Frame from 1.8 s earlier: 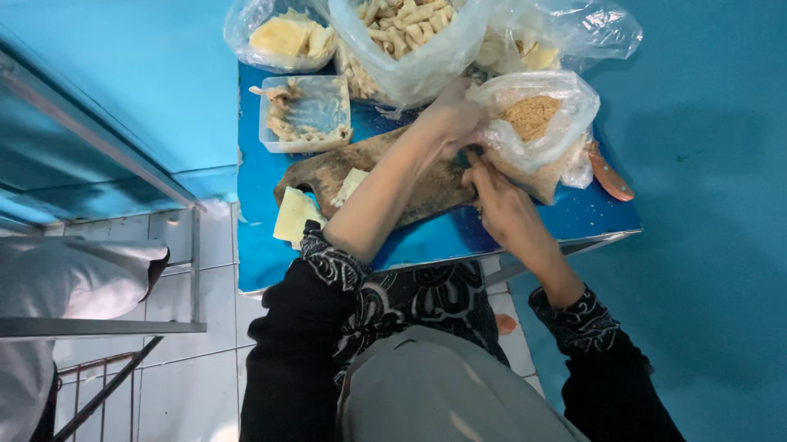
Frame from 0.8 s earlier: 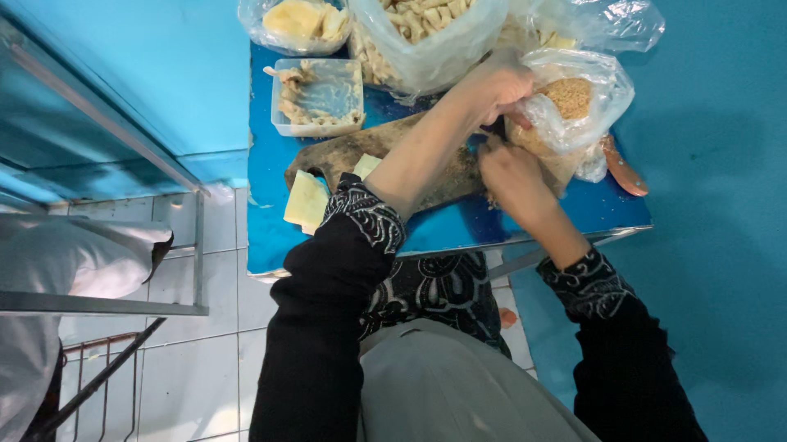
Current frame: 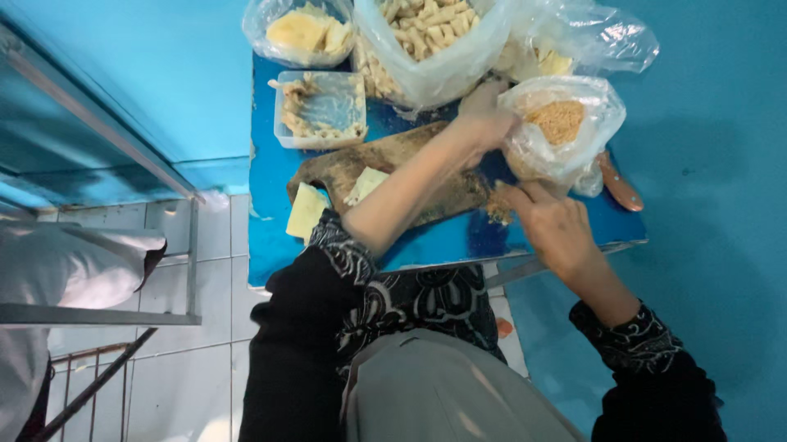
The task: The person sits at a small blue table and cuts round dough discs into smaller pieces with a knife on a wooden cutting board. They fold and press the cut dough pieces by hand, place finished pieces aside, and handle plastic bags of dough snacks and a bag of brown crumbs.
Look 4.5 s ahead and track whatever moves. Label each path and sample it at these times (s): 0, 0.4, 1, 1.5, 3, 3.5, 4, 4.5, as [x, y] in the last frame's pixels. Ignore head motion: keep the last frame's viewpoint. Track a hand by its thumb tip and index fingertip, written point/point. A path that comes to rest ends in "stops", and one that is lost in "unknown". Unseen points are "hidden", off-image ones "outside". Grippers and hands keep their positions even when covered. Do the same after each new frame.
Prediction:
stack of round dough discs: hidden [485, 97] [475, 98] [618, 9] hidden hidden hidden [545, 52]
crumpled clear plastic bag with dough sheets: [575, 41] [575, 41] [575, 41] outside outside [584, 6] [603, 29] [569, 49]
left hand: [515, 119]/[511, 85] [509, 161]/[527, 128] [516, 171]/[534, 119] outside outside [600, 14]/[608, 12] [605, 30]/[587, 17] [510, 128]/[507, 105]
right hand: [522, 209]/[500, 189] [583, 180]/[559, 159] [472, 82]/[464, 72] outside [528, 23]/[523, 10] [549, 10]/[541, 1] [604, 156]/[578, 138] [511, 197]/[512, 178]

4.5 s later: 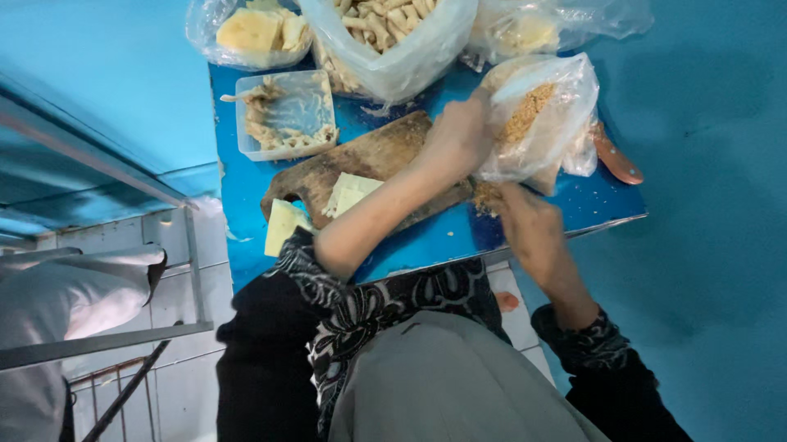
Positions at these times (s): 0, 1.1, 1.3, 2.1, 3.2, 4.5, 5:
thin cut dough piece: [353, 196] [366, 205] stops
left hand: [489, 125]/[484, 99] [346, 244]/[330, 242] [346, 241]/[337, 239] [351, 234]/[348, 218] [355, 240]/[353, 225] [349, 226]/[341, 217] [346, 225]/[340, 222]
right hand: [496, 202]/[495, 182] [366, 228]/[356, 211] [362, 241]/[338, 217] [380, 207]/[369, 179] [374, 217]/[363, 203] [367, 217]/[363, 208] [370, 227]/[373, 216]

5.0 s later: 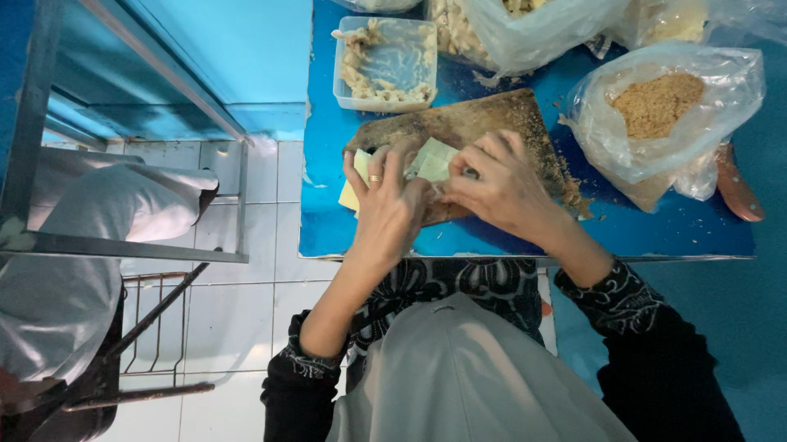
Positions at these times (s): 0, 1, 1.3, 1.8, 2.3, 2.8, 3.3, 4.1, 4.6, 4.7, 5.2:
thin cut dough piece: [437, 176] [441, 174] [436, 179] [428, 178] [460, 132] [444, 167] hidden hidden hidden hidden hidden
left hand: [426, 194]/[421, 189] [427, 191]/[422, 185] [424, 199]/[419, 176] [416, 191]/[413, 158] [417, 206]/[401, 186] [422, 208]/[401, 171] [406, 196]/[391, 182] [418, 203]/[406, 197] [419, 204]/[412, 201] [416, 202]/[409, 199] [424, 200]/[418, 193]
right hand: [450, 202]/[458, 191] [441, 193]/[442, 180] [441, 190]/[443, 182] [435, 185]/[437, 176] [445, 150]/[442, 135] [458, 158]/[445, 159] unknown

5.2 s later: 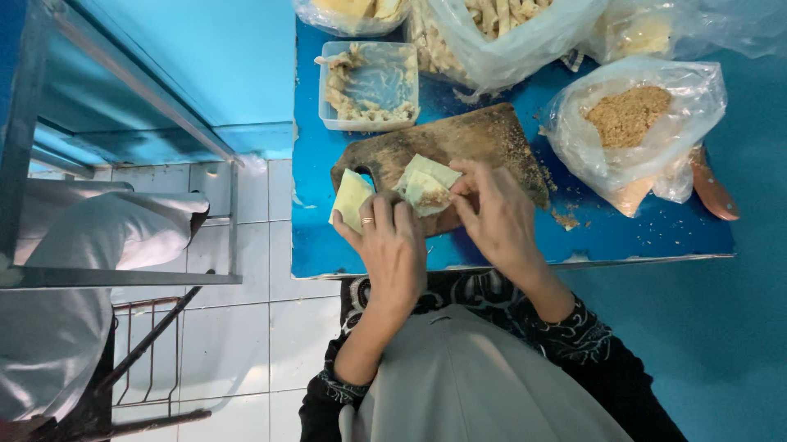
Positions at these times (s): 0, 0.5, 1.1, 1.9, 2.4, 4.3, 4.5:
left hand: [412, 215]/[406, 209] [421, 206]/[418, 178] [425, 199]/[417, 192] [420, 199]/[412, 194] [411, 199]/[408, 194] [396, 193]/[388, 192] [400, 193]/[389, 190]
right hand: [455, 199]/[456, 164] [459, 196]/[461, 162] [455, 191]/[461, 154] [438, 192]/[434, 173] [440, 193]/[441, 181] unknown

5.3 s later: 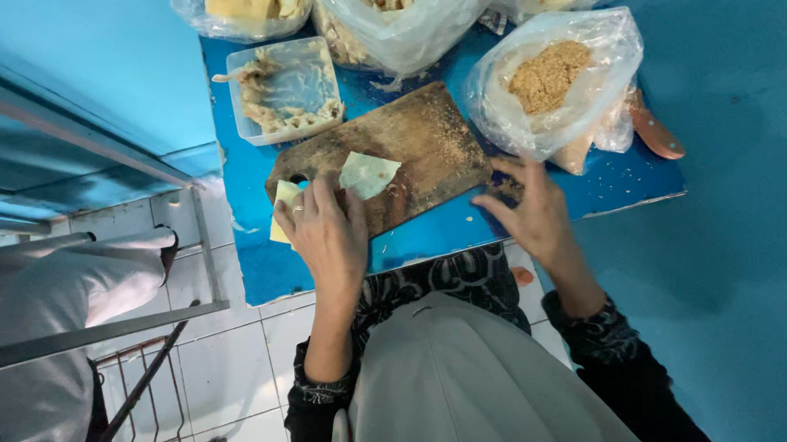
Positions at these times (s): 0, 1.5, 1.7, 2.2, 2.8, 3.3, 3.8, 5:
left hand: [349, 190]/[332, 179] [339, 197]/[332, 196] [342, 193]/[337, 193] [355, 181]/[344, 166] [350, 199]/[343, 190] [353, 185]/[344, 177] [348, 186]/[344, 175] [352, 178]/[343, 164]
right hand: [484, 197]/[517, 152] [360, 201]/[327, 174] [376, 168]/[363, 118] [389, 174]/[381, 120] [377, 181]/[362, 167] [379, 183]/[376, 168] [376, 178]/[371, 168] [371, 179]/[371, 164]

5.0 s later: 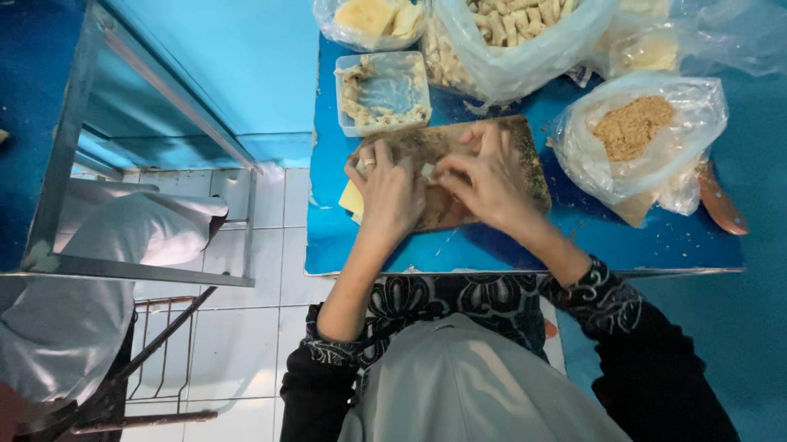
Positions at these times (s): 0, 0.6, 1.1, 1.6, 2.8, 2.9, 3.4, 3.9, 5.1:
stack of cut dough sheets: [352, 196] [352, 196] [352, 196] [367, 193] [363, 181] stops
thin cut dough piece: hidden [393, 224] [393, 224] [393, 224] [430, 191] [430, 189] [424, 189] [439, 187] [378, 202]
left hand: [420, 182]/[415, 167] [386, 179]/[381, 162] [355, 208]/[336, 195] [365, 219]/[339, 202] [423, 197]/[415, 167] [421, 193]/[414, 164] [418, 217]/[415, 198] [440, 213]/[436, 194] [371, 206]/[356, 193]
right hand: [438, 185]/[442, 172] [431, 160]/[446, 147] [428, 172]/[435, 162] unknown

